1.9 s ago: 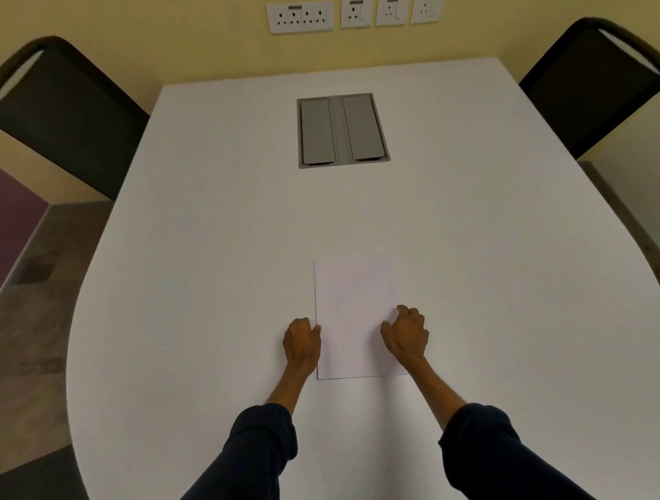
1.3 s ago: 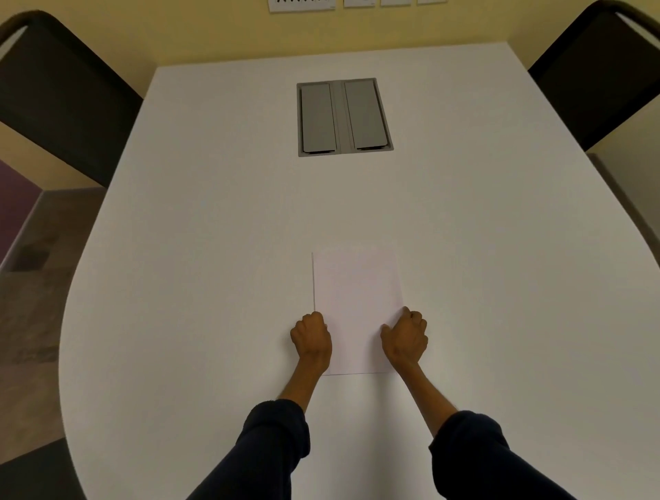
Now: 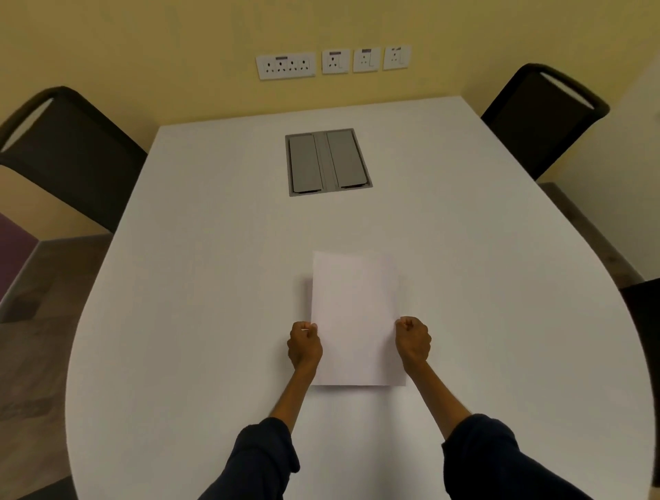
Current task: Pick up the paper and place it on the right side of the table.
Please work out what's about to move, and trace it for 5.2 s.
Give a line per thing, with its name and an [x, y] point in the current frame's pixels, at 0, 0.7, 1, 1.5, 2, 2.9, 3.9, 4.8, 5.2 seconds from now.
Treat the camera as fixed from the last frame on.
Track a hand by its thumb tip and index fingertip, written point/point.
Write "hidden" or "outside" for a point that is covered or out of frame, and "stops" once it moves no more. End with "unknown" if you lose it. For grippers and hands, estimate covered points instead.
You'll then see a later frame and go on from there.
white paper sheet: [357, 319] [451, 317] [569, 344] outside outside outside [554, 295] [521, 341] [519, 344]
left hand: [312, 326]/[312, 330] [381, 324]/[383, 342] [480, 344]/[484, 359] outside outside outside [636, 336]/[633, 335] [582, 373]/[573, 376] [582, 373]/[570, 376]
right hand: [403, 325]/[398, 324] [522, 344]/[516, 342] outside/[654, 388] outside outside outside [637, 258]/[623, 259] [572, 293]/[572, 298] [567, 300]/[549, 291]

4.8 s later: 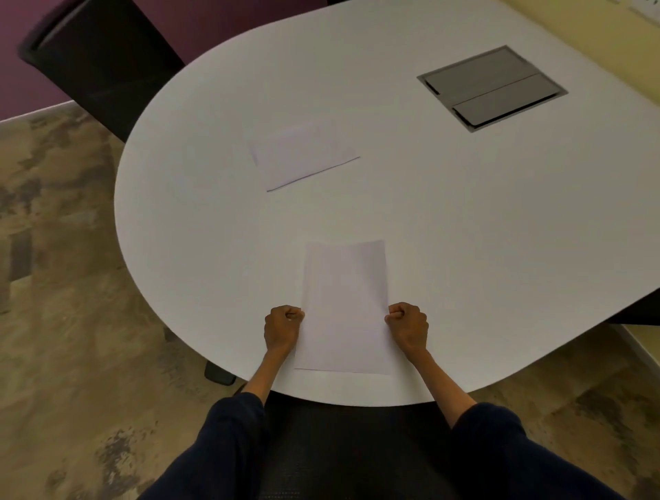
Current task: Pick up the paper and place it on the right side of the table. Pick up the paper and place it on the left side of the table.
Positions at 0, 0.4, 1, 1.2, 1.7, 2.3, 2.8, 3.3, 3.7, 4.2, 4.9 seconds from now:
white paper sheet: [344, 306] [343, 308] [345, 307] [346, 307] [303, 262] stops
left hand: [301, 313]/[300, 313] [300, 314]/[296, 305] [331, 332]/[319, 300] [330, 322]/[311, 291] [265, 277]/[245, 249] outside outside outside outside outside [159, 44]/[168, 43]
right hand: [395, 320]/[388, 320] [386, 318]/[392, 300] [358, 331]/[372, 298] [357, 322]/[376, 292] [307, 263]/[325, 235] outside outside outside outside [24, 24]/[59, 16] [205, 71]/[229, 75]

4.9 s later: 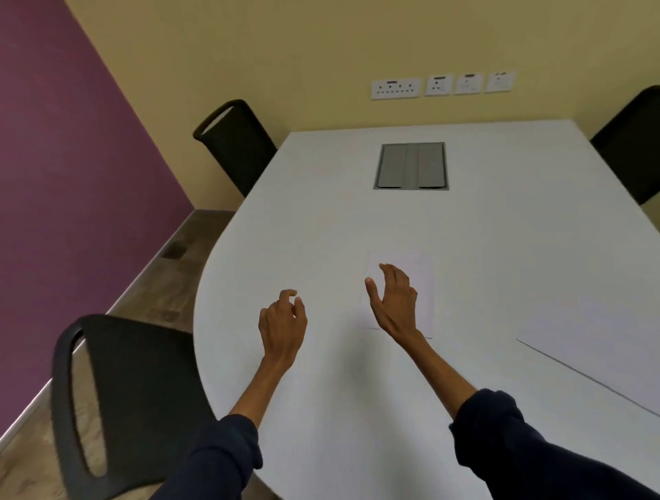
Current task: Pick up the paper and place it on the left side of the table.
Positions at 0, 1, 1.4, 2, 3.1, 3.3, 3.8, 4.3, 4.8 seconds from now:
white paper sheet: [402, 289] [397, 292] [398, 291] [404, 288] outside outside hidden outside outside
left hand: [295, 301]/[294, 295] [374, 305]/[355, 296] [377, 305]/[363, 296] [373, 291]/[365, 297] [610, 312]/[606, 321] outside outside outside outside
right hand: [371, 280]/[382, 268] [418, 308]/[438, 306] [419, 310]/[436, 304] [439, 302]/[436, 304] outside outside unknown

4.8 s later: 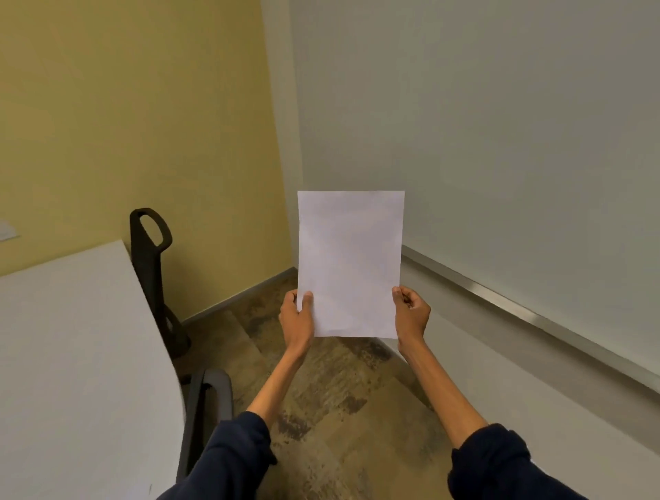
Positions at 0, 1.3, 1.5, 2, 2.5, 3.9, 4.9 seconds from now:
white paper sheet: [350, 264] [233, 177] [211, 177] [155, 172] [79, 196] [70, 287] [71, 289]
left hand: [308, 293]/[308, 297] [217, 195]/[218, 197] [198, 196]/[195, 199] [147, 195]/[149, 200] [76, 233]/[81, 235] [91, 305]/[87, 314] [103, 295]/[63, 317]
right hand: [397, 290]/[394, 289] [261, 180]/[261, 178] [239, 179]/[238, 178] [176, 178]/[177, 176] [96, 207]/[97, 210] [86, 282]/[84, 281] [99, 291]/[60, 298]

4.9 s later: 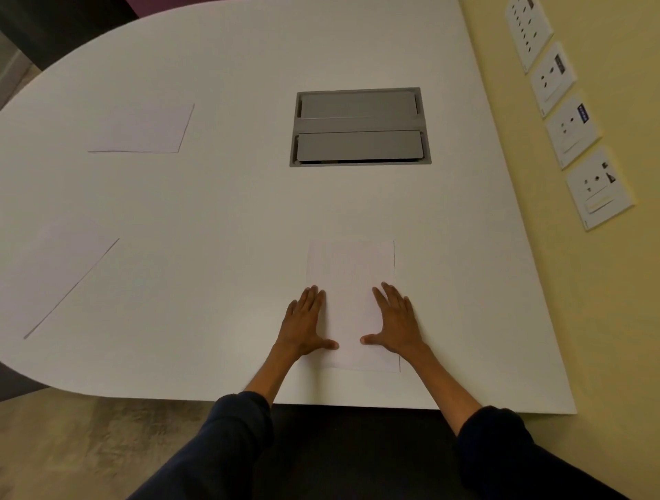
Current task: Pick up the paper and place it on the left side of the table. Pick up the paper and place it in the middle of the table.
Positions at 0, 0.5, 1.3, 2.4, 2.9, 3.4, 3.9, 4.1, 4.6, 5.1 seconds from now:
left hand: [339, 344]/[318, 288] [341, 329]/[316, 285] [185, 260]/[138, 227] outside outside outside outside outside outside outside
right hand: [360, 338]/[379, 286] [357, 331]/[379, 283] [234, 221]/[256, 176] outside outside outside outside outside outside outside

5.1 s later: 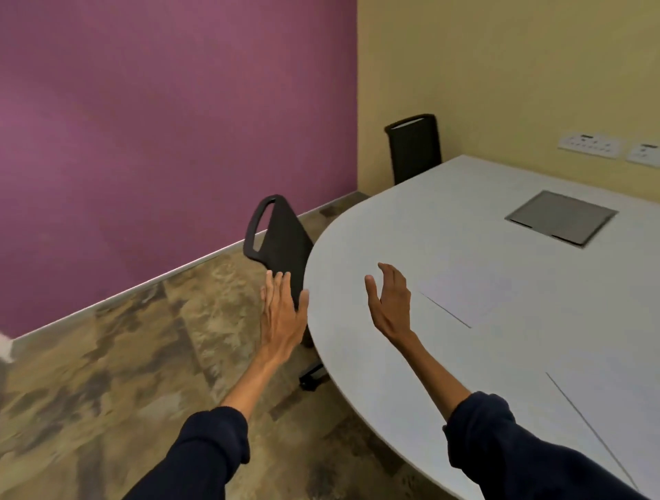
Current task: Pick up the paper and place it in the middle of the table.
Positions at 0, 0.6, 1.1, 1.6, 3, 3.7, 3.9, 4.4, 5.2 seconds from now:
white paper sheet: [466, 292] [466, 292] [466, 292] [466, 292] [477, 274] [473, 229] [461, 211] [376, 184] [255, 170]
left hand: [302, 290]/[284, 272] [380, 247]/[374, 234] [417, 252]/[417, 258] [437, 280]/[429, 269] [444, 277]/[436, 274] [436, 232]/[424, 233] [421, 217]/[407, 219] [340, 199]/[330, 207] [224, 187]/[218, 197]
right hand: [370, 278]/[380, 266] [440, 254]/[453, 253] [474, 277]/[489, 277] [471, 298]/[490, 305] [487, 307]/[481, 302] [489, 265]/[489, 267] [478, 251]/[478, 251] [401, 209]/[399, 212] [278, 186]/[280, 192]

